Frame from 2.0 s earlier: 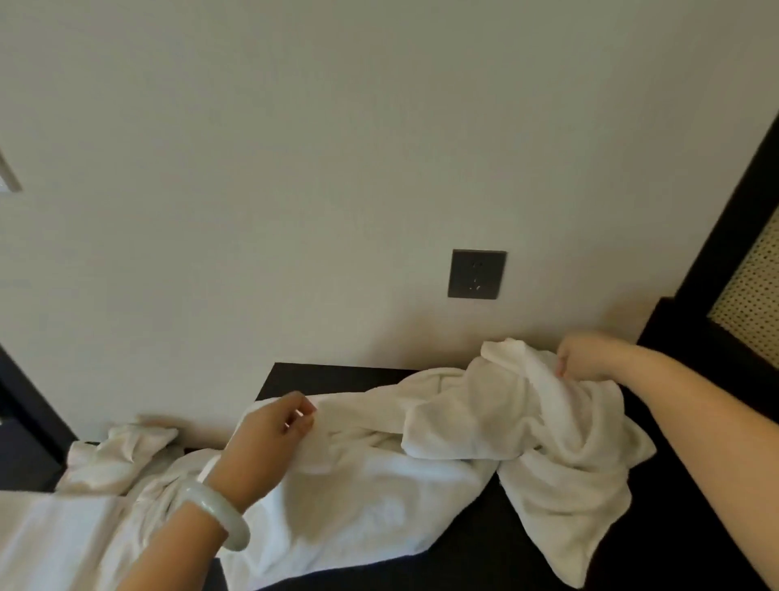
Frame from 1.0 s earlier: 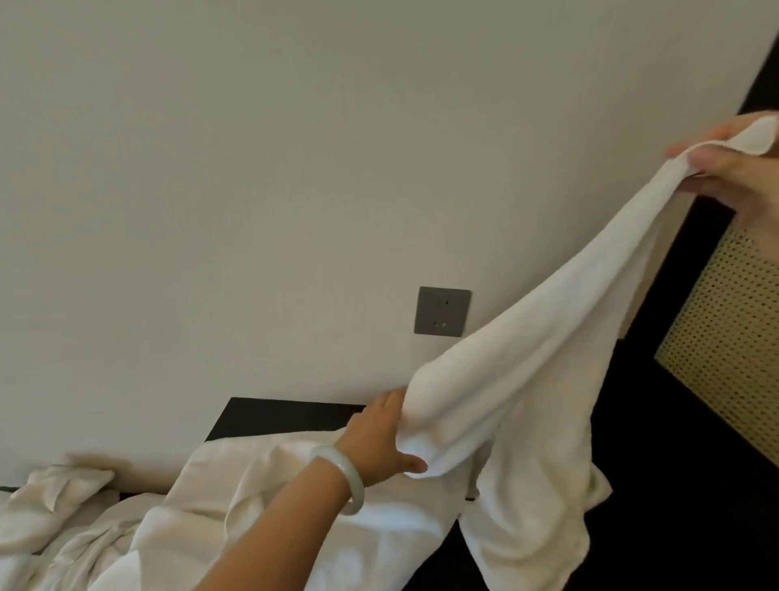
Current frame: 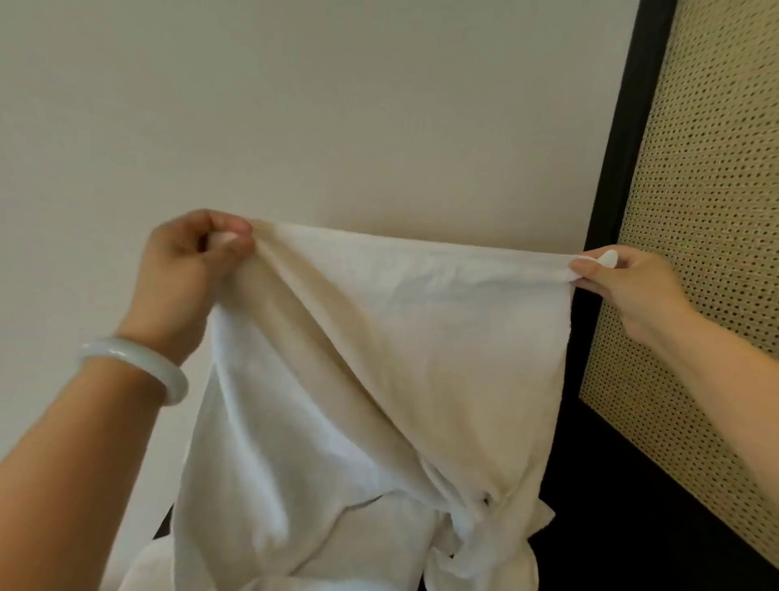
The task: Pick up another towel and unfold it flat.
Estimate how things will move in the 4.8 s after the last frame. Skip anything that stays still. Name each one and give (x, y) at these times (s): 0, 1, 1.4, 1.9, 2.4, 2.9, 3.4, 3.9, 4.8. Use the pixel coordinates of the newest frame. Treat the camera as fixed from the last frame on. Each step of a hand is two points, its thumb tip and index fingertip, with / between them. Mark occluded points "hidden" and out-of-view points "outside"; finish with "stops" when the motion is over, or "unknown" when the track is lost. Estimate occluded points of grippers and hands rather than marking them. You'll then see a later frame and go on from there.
large white bath towel: (383, 414) (377, 518) (382, 533) (350, 588) (339, 572) (352, 589) (353, 569) (397, 563) (354, 552)
left hand: (248, 241)/(252, 236) (258, 455)/(246, 457) (308, 454)/(298, 475) (373, 554)/(383, 541) (278, 533)/(261, 578) (374, 530)/(368, 490) (323, 518)/(343, 544) (405, 481)/(420, 486) (437, 527)/(433, 511)
right hand: (575, 261)/(578, 254) (468, 356)/(469, 357) (451, 379)/(451, 370) (352, 524)/(368, 518) (394, 448)/(398, 433) (374, 494)/(380, 475) (398, 470)/(410, 447) (524, 465)/(519, 456) (526, 547)/(520, 543)

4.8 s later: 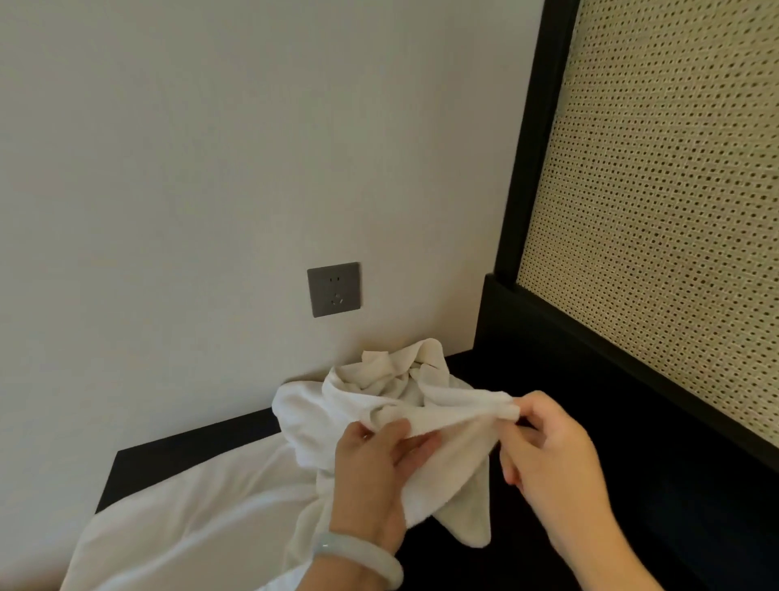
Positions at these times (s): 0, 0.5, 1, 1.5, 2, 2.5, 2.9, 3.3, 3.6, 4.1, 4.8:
large white bath towel: (329, 469) (404, 497) (424, 504) (423, 496) (442, 485) (435, 484) (440, 488) (438, 481) (430, 478) (436, 479) (432, 316)
left hand: (409, 424)/(402, 412) (416, 433)/(425, 384) (426, 464)/(486, 470) (458, 451)/(461, 450) (447, 403)/(449, 394) (470, 425)/(490, 415) (475, 430)/(496, 420) (468, 420)/(489, 411) (461, 420)/(473, 421) (461, 421)/(451, 417) (318, 233)/(301, 244)
right hand: (494, 420)/(490, 419) (605, 546)/(601, 516) (643, 554)/(647, 535) (642, 537)/(650, 524) (627, 539)/(634, 529) (620, 549)/(628, 542) (618, 555)/(626, 547) (619, 556)/(626, 551) (619, 554)/(621, 548) (616, 550)/(620, 540) (582, 158)/(588, 131)

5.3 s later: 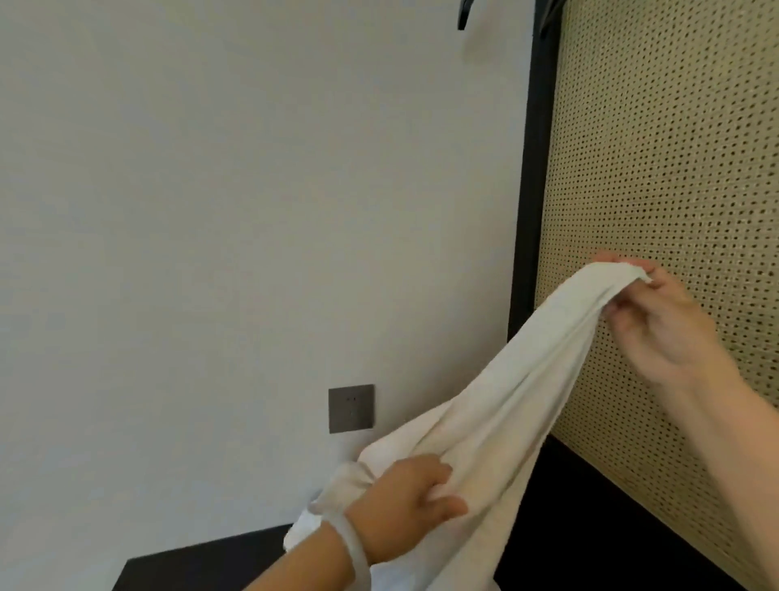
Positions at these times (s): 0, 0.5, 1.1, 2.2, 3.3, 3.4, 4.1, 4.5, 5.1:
large white bath towel: (469, 463) outside outside outside outside outside outside outside (381, 358)
left hand: (466, 497)/(446, 501) (497, 587)/(501, 570) (514, 569)/(524, 538) (509, 583)/(545, 520) (470, 569)/(472, 537) (470, 549)/(475, 525) (466, 560)/(504, 543) (460, 545)/(470, 527) (268, 156)/(265, 166)
right hand: (616, 276)/(621, 264) (692, 439)/(698, 435) (724, 454)/(728, 447) (700, 438)/(703, 429) unknown

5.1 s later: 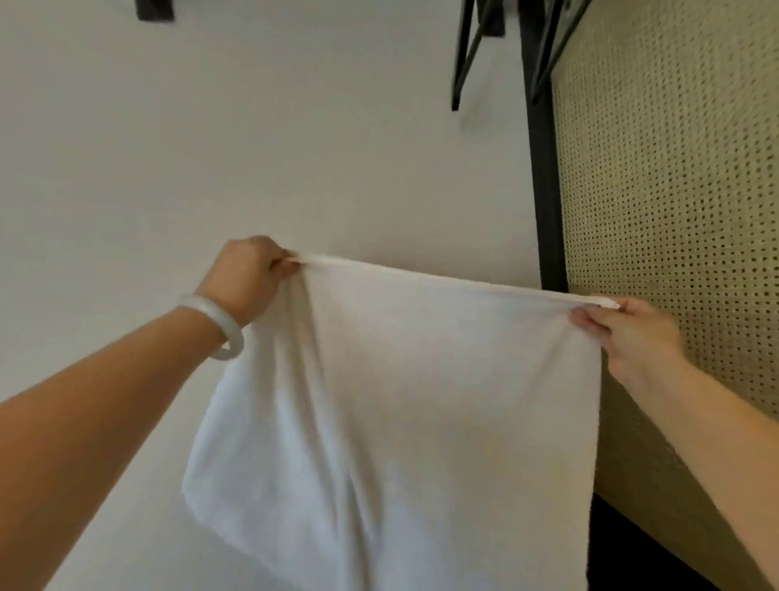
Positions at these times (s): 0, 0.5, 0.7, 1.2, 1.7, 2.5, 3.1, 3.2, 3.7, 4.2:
large white bath towel: (414, 451) (344, 362) (326, 361) (358, 343) (368, 341) (333, 320) (352, 417) (337, 550) outside outside
left hand: (290, 262)/(288, 270) (193, 223)/(177, 252) (169, 191)/(154, 225) (172, 286)/(142, 278) (165, 224)/(143, 234) (166, 233)/(150, 220) (139, 264)/(149, 259) (141, 428)/(147, 430) outside outside
right hand: (582, 312)/(587, 301) (506, 251)/(505, 240) (490, 221)/(492, 211) (498, 183)/(504, 179) (528, 167)/(535, 158) (514, 202)/(517, 194) (565, 266)/(564, 250) (564, 393)/(562, 384) outside outside

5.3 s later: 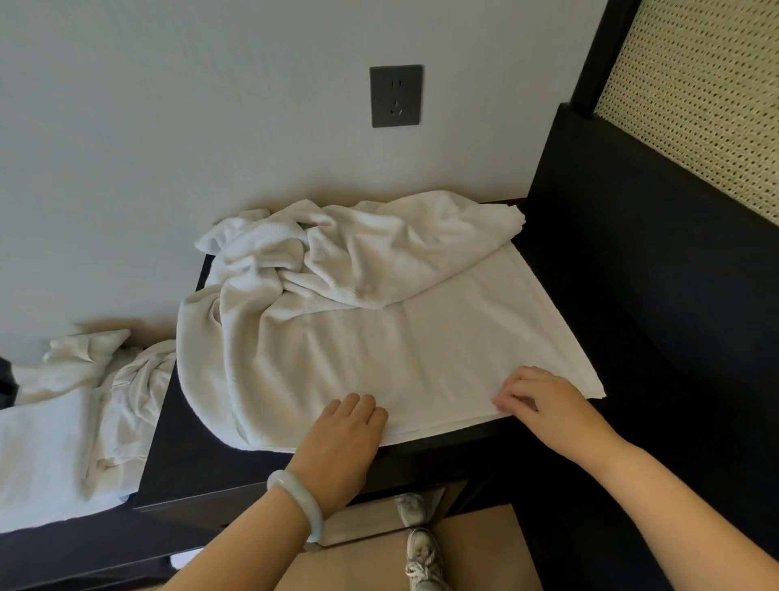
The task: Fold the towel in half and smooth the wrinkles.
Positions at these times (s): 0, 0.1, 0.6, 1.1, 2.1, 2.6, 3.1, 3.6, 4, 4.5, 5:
large white bath towel: (371, 323) (370, 322) (373, 319) (393, 323) (411, 316) (378, 320) (372, 327) (348, 333) (354, 334) (339, 343) (334, 346)
left hand: (350, 476)/(370, 447) (360, 467)/(376, 442) (377, 441)/(374, 448) (359, 390)/(347, 349) (283, 370)/(250, 354) (182, 471)/(177, 480) (197, 383)/(205, 390) (74, 475)/(89, 433) (109, 522)/(103, 509) (131, 515)/(118, 462) (107, 520)/(106, 513)
right hand: (493, 403)/(492, 411) (478, 406)/(475, 400) (465, 409)/(462, 419) (519, 360)/(540, 343) (364, 368)/(372, 322) (366, 366)/(370, 324) (339, 376)/(344, 329) (337, 377)/(348, 331) (338, 376)/(349, 332) (299, 493)/(290, 466) (289, 487)/(290, 489)

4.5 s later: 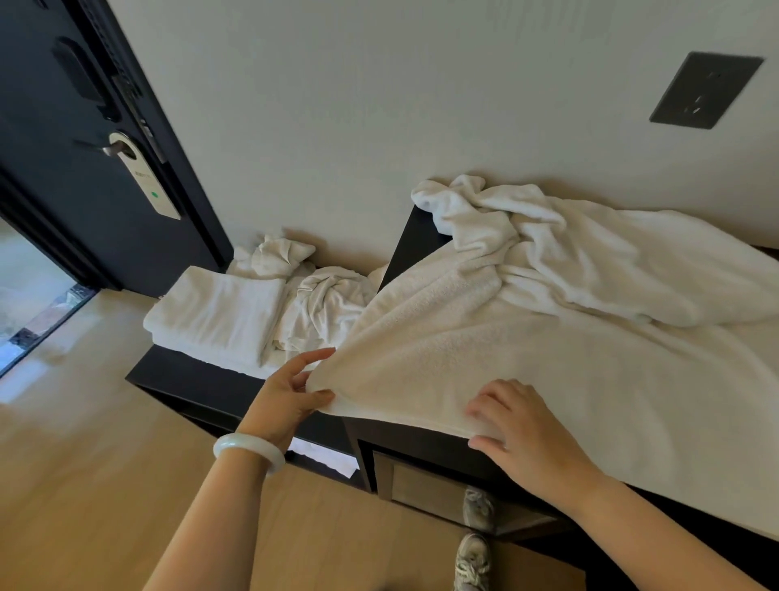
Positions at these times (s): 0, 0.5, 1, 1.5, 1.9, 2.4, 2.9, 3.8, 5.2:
large white bath towel: (566, 335) (567, 336) (565, 335) (552, 337) (543, 330) (534, 333) (573, 340) stops
left hand: (334, 398)/(337, 353) (317, 393)/(321, 388) (347, 341)/(341, 358) (397, 291)/(386, 283) (335, 272)/(333, 283) (341, 279)/(329, 294) (491, 345)/(469, 294) (653, 406)/(637, 348) (498, 406)/(481, 387)
right hand: (468, 452)/(469, 425) (469, 444)/(474, 447) (534, 374)/(549, 339) (528, 339)/(530, 318) (519, 329)/(526, 302) (511, 333)/(529, 292) (586, 354)/(592, 322) (760, 419)/outside (591, 398)/(595, 404)

